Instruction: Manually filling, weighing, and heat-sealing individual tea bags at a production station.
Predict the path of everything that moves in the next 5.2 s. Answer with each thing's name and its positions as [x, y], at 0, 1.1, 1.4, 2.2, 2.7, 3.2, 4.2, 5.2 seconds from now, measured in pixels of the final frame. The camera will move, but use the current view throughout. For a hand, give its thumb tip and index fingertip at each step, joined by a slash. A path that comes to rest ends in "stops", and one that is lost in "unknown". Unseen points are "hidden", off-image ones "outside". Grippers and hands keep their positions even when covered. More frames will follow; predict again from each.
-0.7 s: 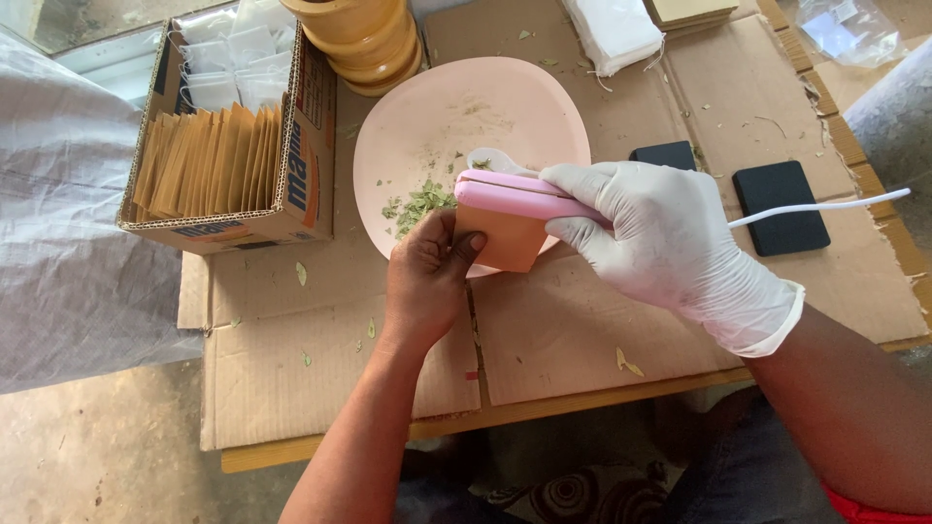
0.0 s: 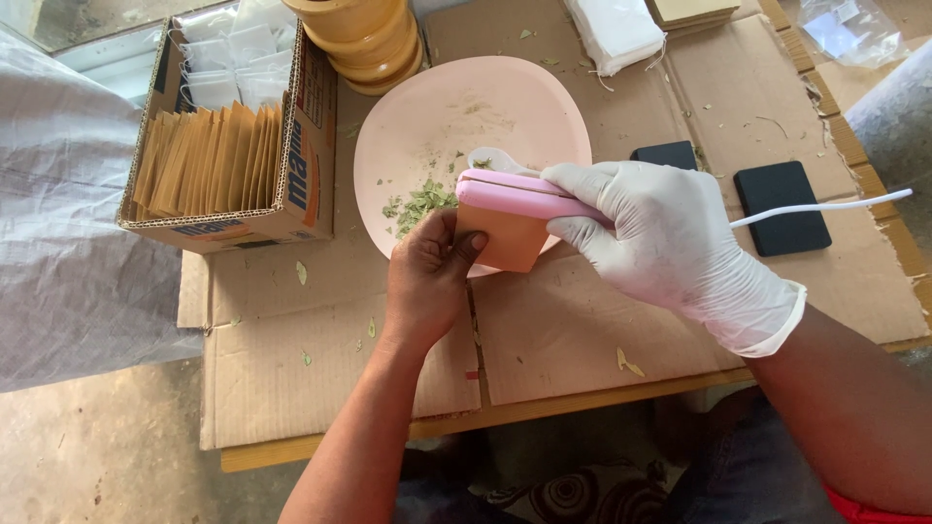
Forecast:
brown paper tea sachet: [502, 229] [486, 206] [475, 189] [487, 243] [422, 195] [137, 141] [180, 142] [213, 142]
pink flat-iron heat sealer: [546, 199] [725, 106] [732, 97] stops
left hand: [478, 236]/[481, 222] [467, 228]/[466, 212] [466, 220]/[462, 209] [439, 226]/[426, 181] [369, 209]/[350, 166] [123, 176]/[70, 155] [173, 170]/[136, 149] [207, 181]/[198, 168]
right hand: [557, 223]/[549, 169] [719, 115]/[756, 106] [553, 197]/[538, 165] [519, 231]/[486, 206] [541, 211]/[534, 139] [527, 237]/[503, 176] [517, 244]/[484, 189] [516, 244]/[482, 187]

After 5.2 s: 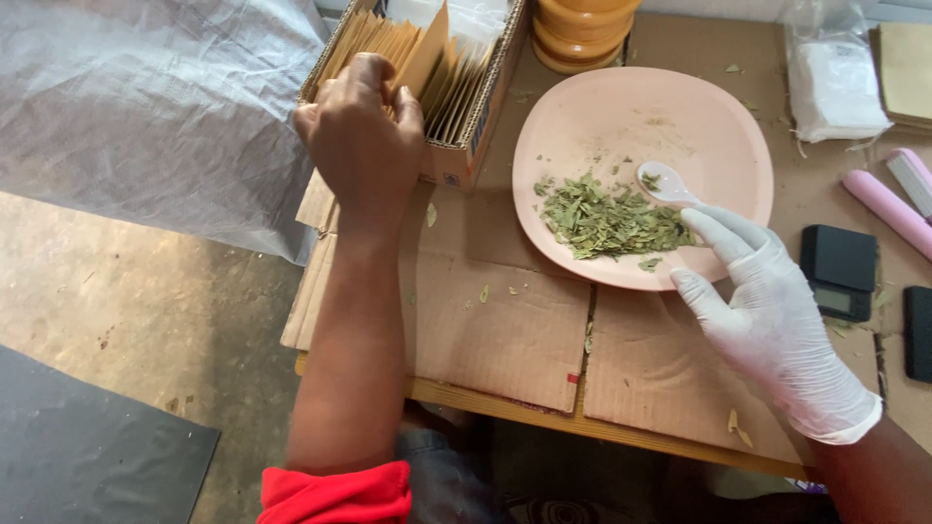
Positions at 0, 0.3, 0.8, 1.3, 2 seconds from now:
brown paper tea sachet: [421, 61] [434, 37] [442, 50] [445, 55] hidden
left hand: [394, 96]/[397, 80] [418, 51]/[424, 3] [400, 57]/[425, 36] [411, 82]/[432, 76] [399, 97]/[420, 86]

